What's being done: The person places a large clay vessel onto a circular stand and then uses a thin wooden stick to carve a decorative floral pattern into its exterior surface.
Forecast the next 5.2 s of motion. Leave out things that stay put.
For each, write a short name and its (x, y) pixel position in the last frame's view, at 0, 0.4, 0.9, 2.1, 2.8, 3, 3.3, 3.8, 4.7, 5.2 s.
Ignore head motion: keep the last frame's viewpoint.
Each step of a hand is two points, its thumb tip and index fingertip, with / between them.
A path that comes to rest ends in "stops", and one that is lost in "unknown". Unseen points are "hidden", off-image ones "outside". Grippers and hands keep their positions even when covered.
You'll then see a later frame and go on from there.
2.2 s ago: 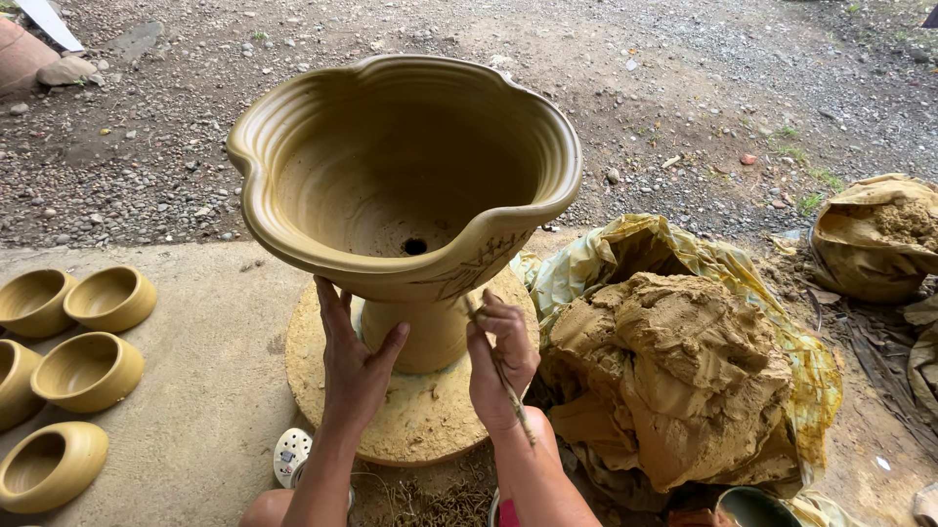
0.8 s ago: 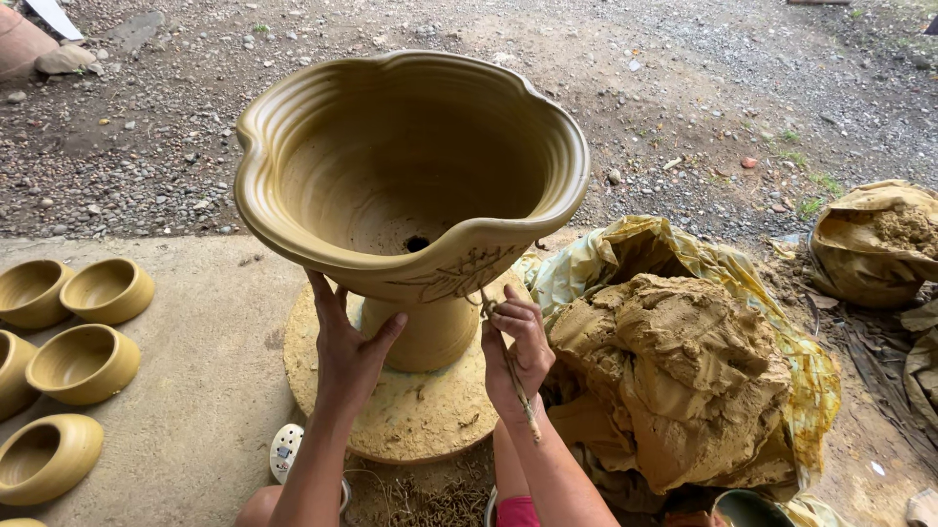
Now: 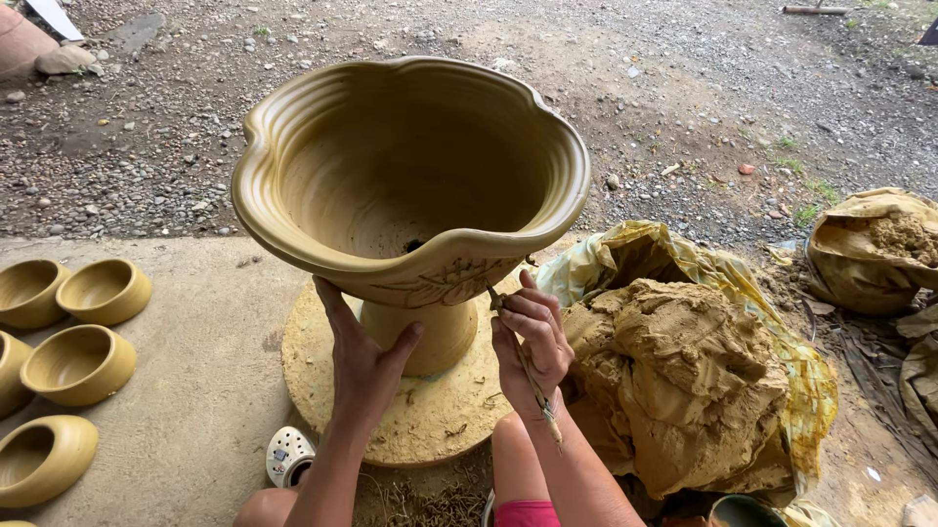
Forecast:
thin wooden carving stick: (526, 366) (526, 368) (528, 372) (552, 361) (515, 436) (567, 386) (602, 348) (545, 367) (537, 366) (548, 364)
left hand: (423, 327)/(317, 275) (413, 325)/(312, 270) (406, 325)/(307, 266) (392, 322)/(303, 263) (413, 419)/(421, 416) (416, 447)/(410, 447) (431, 495)/(402, 453) (431, 505)/(409, 466) (426, 501)/(404, 465) (420, 498)/(399, 464)
right hand: (496, 313)/(501, 317) (499, 321)/(502, 324) (499, 323)/(503, 325) (515, 305)/(519, 310) (469, 415)/(464, 416) (544, 331)/(526, 342) (564, 294)/(555, 299) (521, 322)/(534, 326) (508, 320)/(522, 321) (524, 320)/(540, 325)

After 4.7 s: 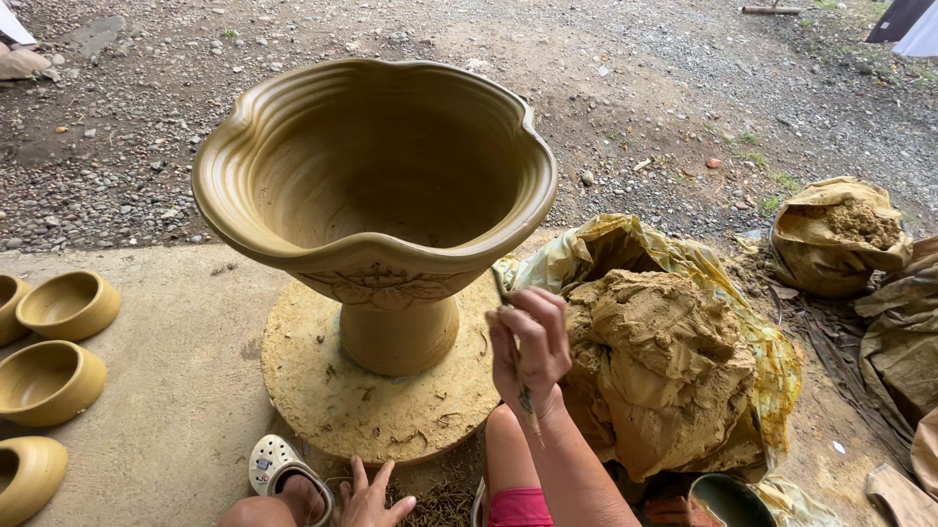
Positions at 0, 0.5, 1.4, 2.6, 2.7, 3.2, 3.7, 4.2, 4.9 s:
thin wooden carving stick: (516, 351) (527, 348) (455, 480) (503, 422) (501, 428) (509, 443) (533, 365) (479, 356) (467, 352)
left hand: (412, 497)/(390, 463) (406, 494)/(384, 462) (399, 462)/(406, 469) (403, 490)/(354, 436) (389, 468)/(353, 441) (382, 434)/(362, 429) (359, 432)/(337, 441) (356, 440)/(315, 450) (395, 308)/(264, 269)
right hand: (486, 308)/(499, 308) (502, 306)/(518, 310) (412, 482)/(420, 478) (491, 398)/(467, 415) (487, 410)/(467, 417) (483, 426)/(460, 425) (494, 344)/(505, 319) (448, 322)/(454, 318) (440, 318)/(445, 318)

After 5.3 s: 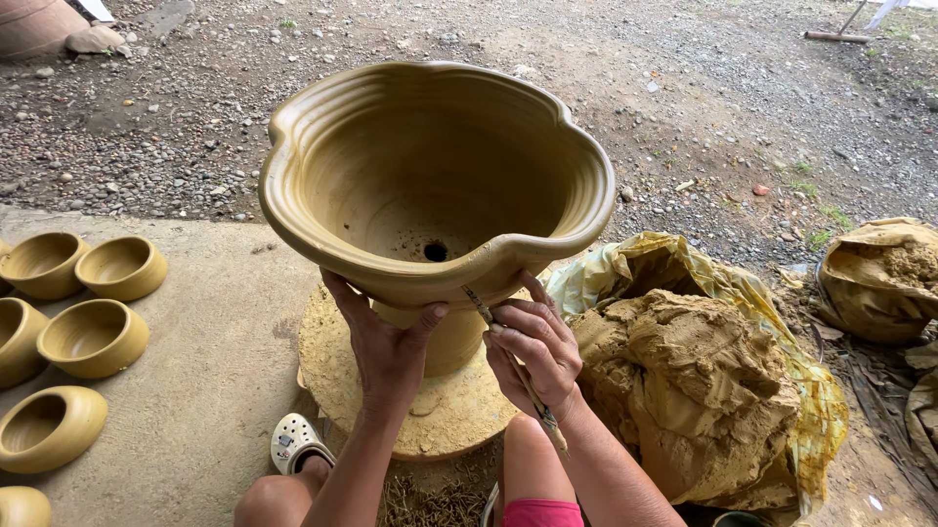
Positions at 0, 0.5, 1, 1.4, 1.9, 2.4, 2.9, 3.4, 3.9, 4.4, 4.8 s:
thin wooden carving stick: (514, 366) (528, 361) (577, 357) (609, 343) (620, 374) (588, 352) (584, 346) (620, 332) (601, 361) (563, 348) (564, 364)
left hand: (446, 312)/(322, 255) (444, 311)/(319, 254) (445, 310)/(322, 255) (445, 308)/(321, 260) (445, 316)/(328, 278) (433, 363)/(395, 334) (448, 351)/(375, 300) (451, 351)/(376, 304) (435, 341)/(364, 302) (453, 339)/(351, 291) (452, 339)/(353, 290)
right hand: (489, 327)/(496, 329) (500, 325)/(506, 327) (536, 321)/(535, 318) (568, 309)/(563, 302) (573, 323)/(565, 319) (541, 330)/(546, 326) (526, 313)/(529, 307) (570, 300)/(574, 299) (573, 324)/(578, 324) (545, 311)/(556, 313) (540, 319)/(554, 325)

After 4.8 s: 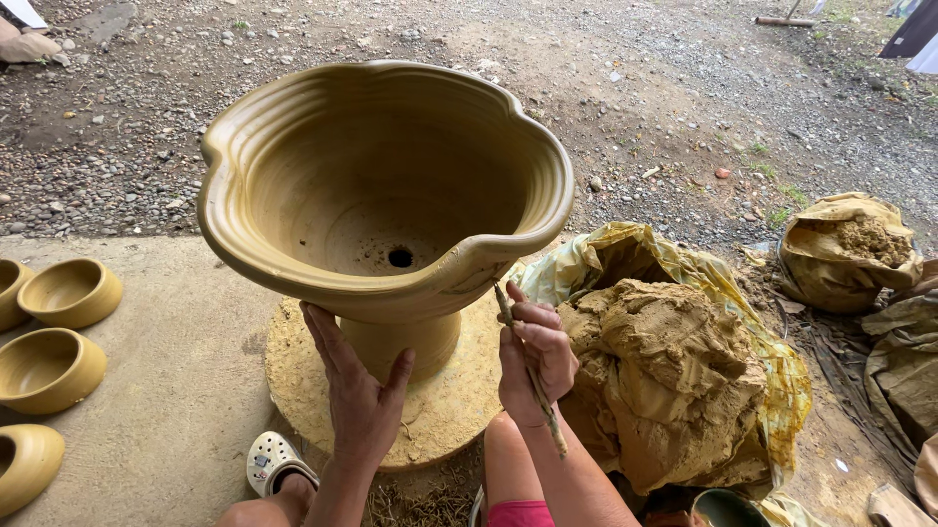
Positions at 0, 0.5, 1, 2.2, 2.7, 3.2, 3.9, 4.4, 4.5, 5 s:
thin wooden carving stick: (529, 367) (523, 365) (518, 372) (477, 393) (475, 383) (476, 375) (516, 360) (505, 360) (500, 363) (521, 383)
left hand: (417, 349)/(309, 305) (414, 350)/(311, 307) (416, 350)/(312, 305) (399, 327)/(293, 287) (407, 325)/(296, 293) (412, 321)/(308, 290) (417, 321)/(299, 293) (412, 322)/(301, 291) (411, 322)/(302, 291) (417, 325)/(295, 296)
right hand: (503, 324)/(517, 329) (496, 325)/(508, 328) (487, 329)/(500, 332) (461, 351)/(470, 349) (462, 343)/(474, 346) (465, 342)/(472, 345) (500, 332)/(508, 326) (490, 331)/(498, 329) (485, 334)/(493, 335) (502, 346)/(508, 346)

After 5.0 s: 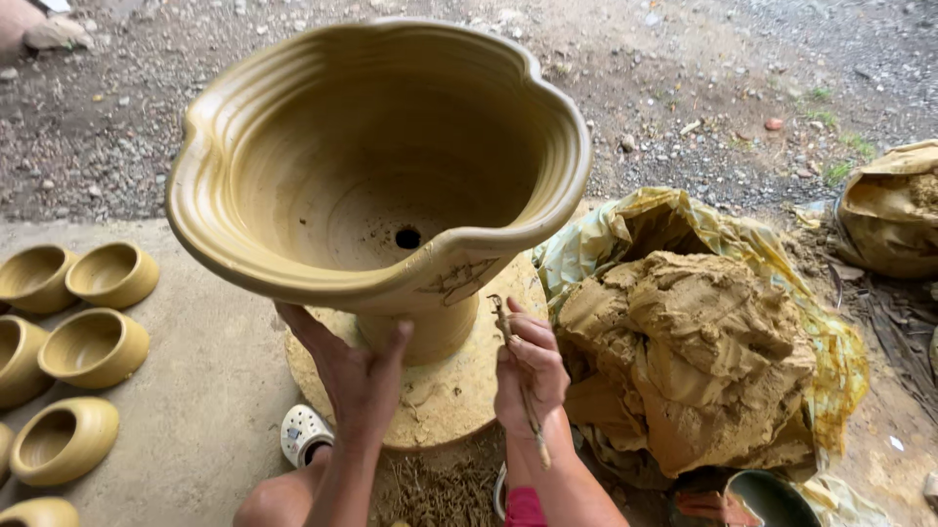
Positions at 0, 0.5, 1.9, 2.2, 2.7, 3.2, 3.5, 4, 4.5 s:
large clay vessel with wavy rim: (383, 184) (376, 191) (374, 214) (372, 211) (373, 201) (369, 200) (374, 205) stops
thin wooden carving stick: (522, 381) (512, 369) (531, 391) (500, 378) (504, 372) (518, 379) (502, 370) (571, 337) (527, 444)
left hand: (408, 320)/(278, 292) (417, 319)/(275, 295) (388, 323)/(254, 274) (379, 323)/(251, 275) (375, 325)/(253, 273) (373, 322)/(250, 272) (370, 326)/(250, 270) (370, 324)/(250, 268) (372, 361)/(309, 311)
right hand: (501, 341)/(506, 342) (485, 329)/(494, 332) (505, 343)/(503, 343) (470, 335)/(469, 338) (481, 327)/(484, 329) (492, 340)/(495, 337) (470, 333)/(468, 330) (523, 302)/(521, 302) (471, 382)/(470, 376)

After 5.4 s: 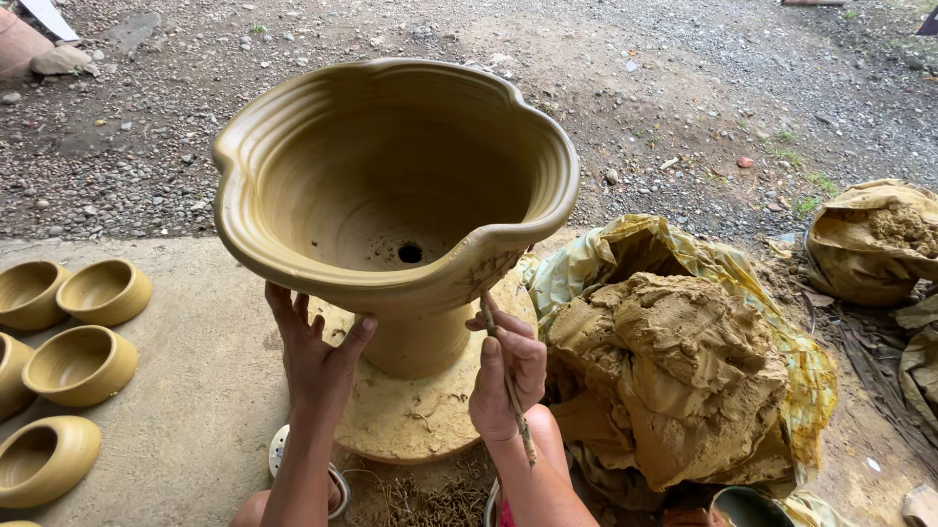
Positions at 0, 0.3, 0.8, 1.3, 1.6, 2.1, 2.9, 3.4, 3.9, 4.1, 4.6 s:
thin wooden carving stick: (507, 378) (517, 365) (498, 386) (550, 357) (540, 352) (500, 388) (518, 379) (505, 420) (557, 367) (549, 366) (543, 370)
left hand: (376, 319)/(266, 272) (398, 315)/(283, 266) (434, 313)/(309, 284) (442, 310)/(314, 284) (442, 310)/(312, 285) (439, 309)/(311, 286) (448, 308)/(321, 280) (441, 367)/(375, 333) (431, 361)/(362, 316) (444, 352)/(355, 298) (442, 352)/(357, 297)
right hand: (489, 342)/(497, 333) (503, 325)/(510, 323) (480, 340)/(484, 347) (534, 311)/(544, 309) (521, 312)/(531, 309) (478, 344)/(478, 354) (505, 317)/(505, 327) (458, 379)/(465, 381) (532, 315)/(538, 317) (526, 311)/(532, 314) (516, 318)/(519, 322)

